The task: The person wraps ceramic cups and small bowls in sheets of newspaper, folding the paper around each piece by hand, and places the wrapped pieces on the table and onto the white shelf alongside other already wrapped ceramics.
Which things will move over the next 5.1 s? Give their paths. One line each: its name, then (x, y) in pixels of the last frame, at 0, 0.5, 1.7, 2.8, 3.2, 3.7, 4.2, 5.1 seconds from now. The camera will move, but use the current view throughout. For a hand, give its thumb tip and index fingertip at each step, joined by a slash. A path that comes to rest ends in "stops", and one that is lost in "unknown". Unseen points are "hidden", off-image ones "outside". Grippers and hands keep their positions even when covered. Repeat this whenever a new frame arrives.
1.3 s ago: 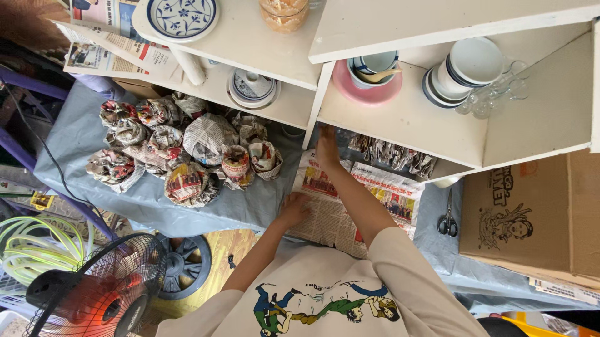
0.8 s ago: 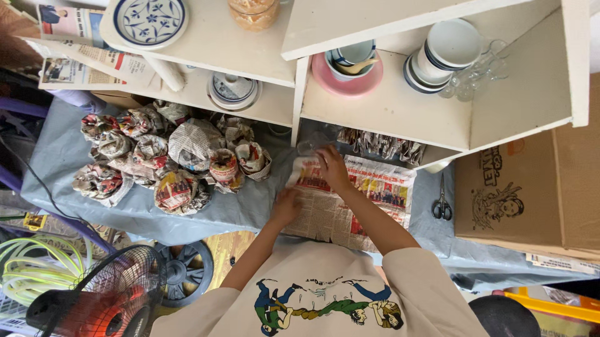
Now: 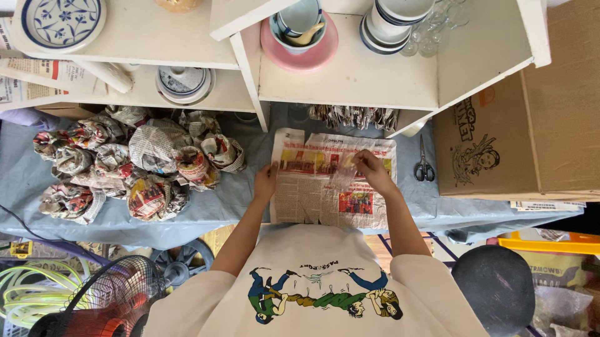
small clear glass cup: (344, 175) (308, 162) hidden hidden hidden hidden hidden hidden
newspaper sheet with red print: (333, 181) (333, 182) (350, 181) (336, 167) (326, 165) (326, 164) (328, 163) (336, 163)
left hand: (278, 162)/(277, 172) (285, 180)/(288, 183) (323, 173)/(314, 165) (318, 182)/(308, 179) (306, 182)/(276, 176) (315, 180)/(309, 180) (322, 175)/(303, 164) (325, 167)/(318, 170)
right hand: (356, 162)/(354, 161) (312, 169)/(315, 154) (344, 227)/(351, 233) (342, 187)/(346, 187) (343, 181)/(347, 176) (333, 180)/(336, 171) (330, 196)/(338, 178) (336, 181)/(343, 168)

